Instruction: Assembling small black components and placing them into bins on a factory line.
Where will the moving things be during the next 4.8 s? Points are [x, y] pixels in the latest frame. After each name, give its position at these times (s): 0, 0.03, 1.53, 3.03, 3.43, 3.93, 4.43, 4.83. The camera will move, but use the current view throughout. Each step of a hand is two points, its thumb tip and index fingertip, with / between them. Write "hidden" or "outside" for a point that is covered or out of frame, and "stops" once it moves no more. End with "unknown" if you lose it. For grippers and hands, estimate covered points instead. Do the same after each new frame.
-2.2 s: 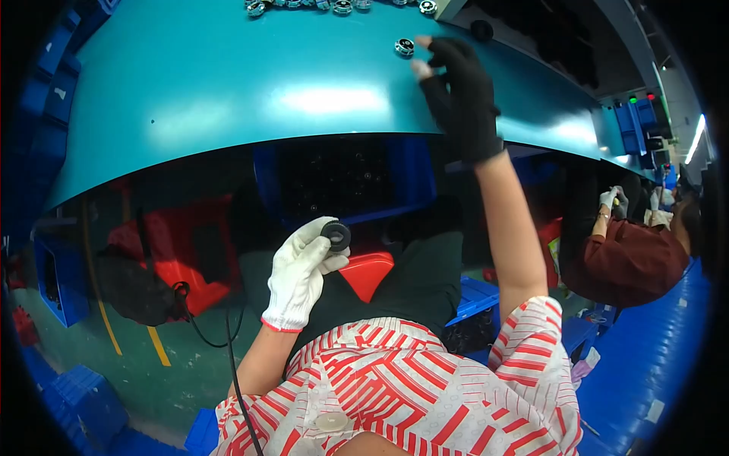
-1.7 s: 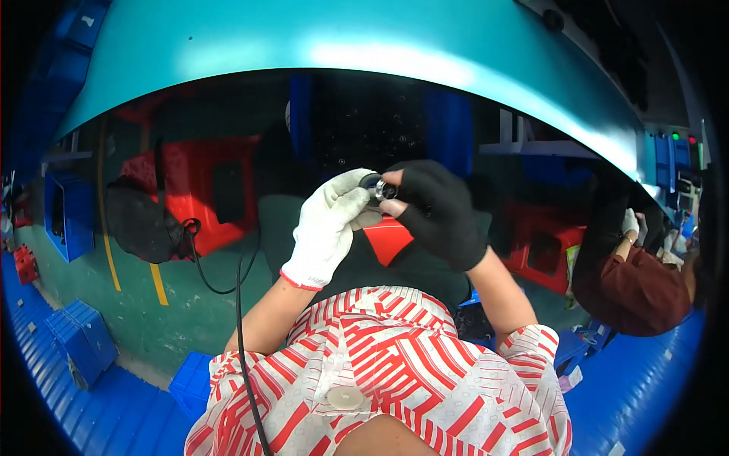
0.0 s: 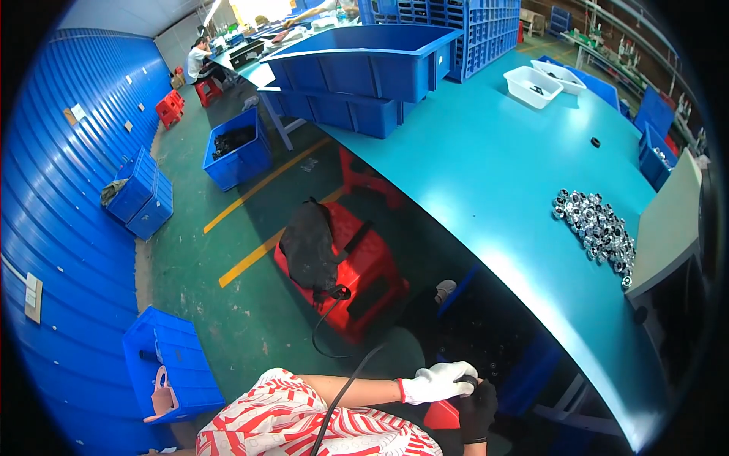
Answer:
black rubber toy tire: [468, 384] [468, 385] [476, 375] [455, 385] [452, 390] [456, 388] stops
left hand: [473, 386]/[476, 378] [473, 386]/[475, 379] [471, 379]/[480, 365] [460, 392]/[471, 372] [455, 399]/[469, 376] [461, 392]/[470, 372] stops
right hand: [466, 390]/[472, 384] [466, 391]/[472, 385] [465, 383]/[480, 369] [449, 397]/[467, 381] [445, 400]/[464, 383] [447, 396]/[467, 380] [446, 400]/[462, 383] [449, 397]/[468, 383]

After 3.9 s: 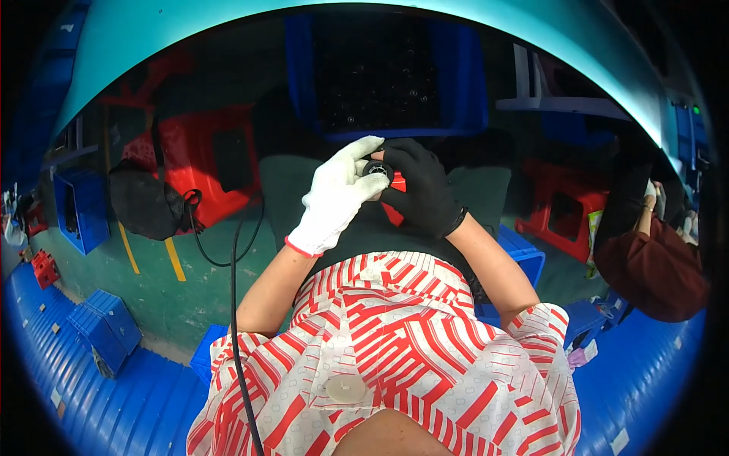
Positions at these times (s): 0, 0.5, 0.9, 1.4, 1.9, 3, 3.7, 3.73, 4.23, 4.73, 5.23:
black rubber toy tire: [378, 174] [380, 175] [382, 170] [382, 169] [387, 159] hidden hidden hidden hidden hidden hidden
chrome and black wheel hub: [378, 174] [380, 174] [382, 170] [382, 168] [387, 158] hidden hidden hidden hidden hidden hidden
black rubber toy tire: outside outside outside outside outside outside outside outside [381, 170] [374, 159] [374, 162]
left hand: [387, 176]/[378, 141] [386, 179]/[381, 142] [382, 174]/[381, 143] [379, 168]/[380, 143] [370, 161]/[365, 130] [340, 151]/[320, 114] [377, 157]/[370, 119] [375, 157]/[367, 118] [398, 196]/[377, 136] [365, 178]/[359, 140] [364, 172]/[366, 143]
right hand: [378, 190]/[380, 157] [381, 195]/[379, 164] [381, 190]/[385, 158] [377, 192]/[379, 158] [387, 176]/[386, 142] [379, 127]/[389, 100] outside [539, 7]/outside [405, 158]/[379, 167] [383, 179]/[379, 154] [381, 185]/[387, 145]

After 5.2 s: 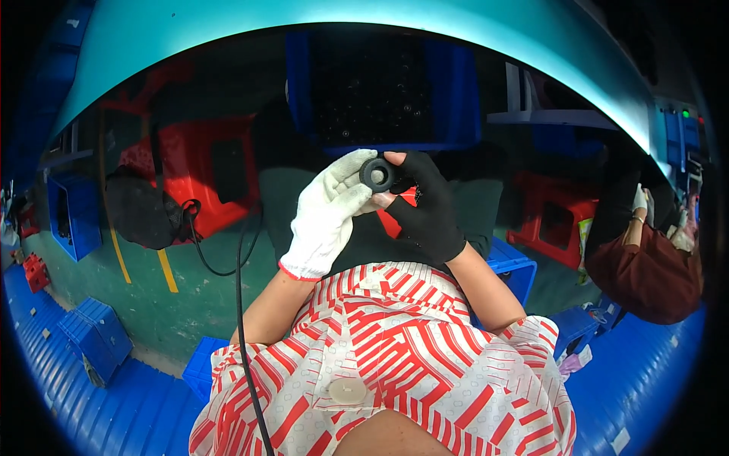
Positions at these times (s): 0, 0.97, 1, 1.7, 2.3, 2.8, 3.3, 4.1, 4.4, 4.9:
black rubber toy tire: [377, 174] [350, 160] [348, 160] [376, 165] [360, 179] [358, 171] [356, 174] [357, 167] [383, 166] [382, 177]
chrome and black wheel hub: hidden outside outside [387, 168] [364, 181] hidden hidden hidden hidden [382, 178]
left hand: [367, 184]/[368, 155] [346, 168]/[345, 141] [344, 168]/[343, 141] [371, 175]/[373, 147] [369, 194]/[361, 157] [365, 180]/[360, 162] [364, 183]/[359, 165] [366, 176]/[362, 157] [393, 173]/[388, 154] [373, 175]/[386, 165]
right hand: [382, 197]/[389, 158] outside outside [394, 185]/[393, 163] [366, 190]/[368, 166] [365, 184]/[367, 167] [368, 187]/[367, 173] [371, 183]/[370, 162] [396, 183]/[394, 161] [395, 187]/[389, 157]

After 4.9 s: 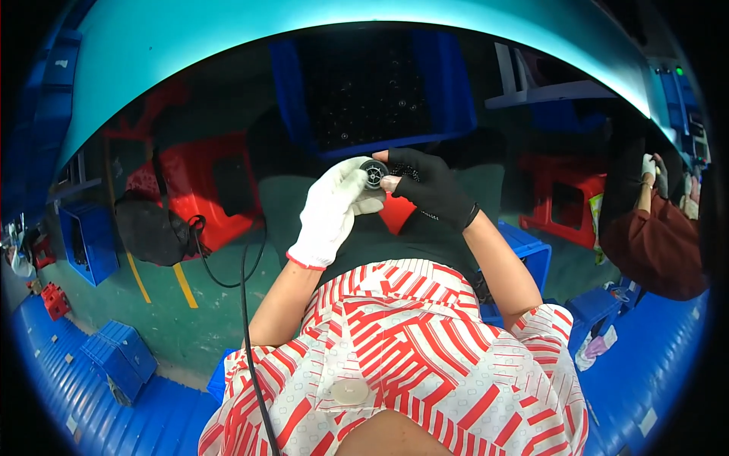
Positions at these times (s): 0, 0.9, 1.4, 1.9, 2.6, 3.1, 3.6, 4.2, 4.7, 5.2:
left hand: [362, 173]/[376, 162] [375, 179]/[372, 163] [368, 180]/[363, 158] [377, 186]/[365, 152] [369, 186]/[365, 153] [368, 179]/[364, 155] [372, 185]/[358, 150] [374, 186]/[370, 160] [360, 172]/[367, 156] [359, 174]/[364, 157]
right hand: [387, 183]/[379, 154] [382, 192]/[376, 167] [385, 185]/[378, 162] [386, 173]/[380, 156] [382, 193]/[381, 162] [376, 193]/[375, 167] [381, 187]/[379, 168] [375, 200]/[365, 167] [377, 194]/[368, 160] [372, 190]/[366, 161]

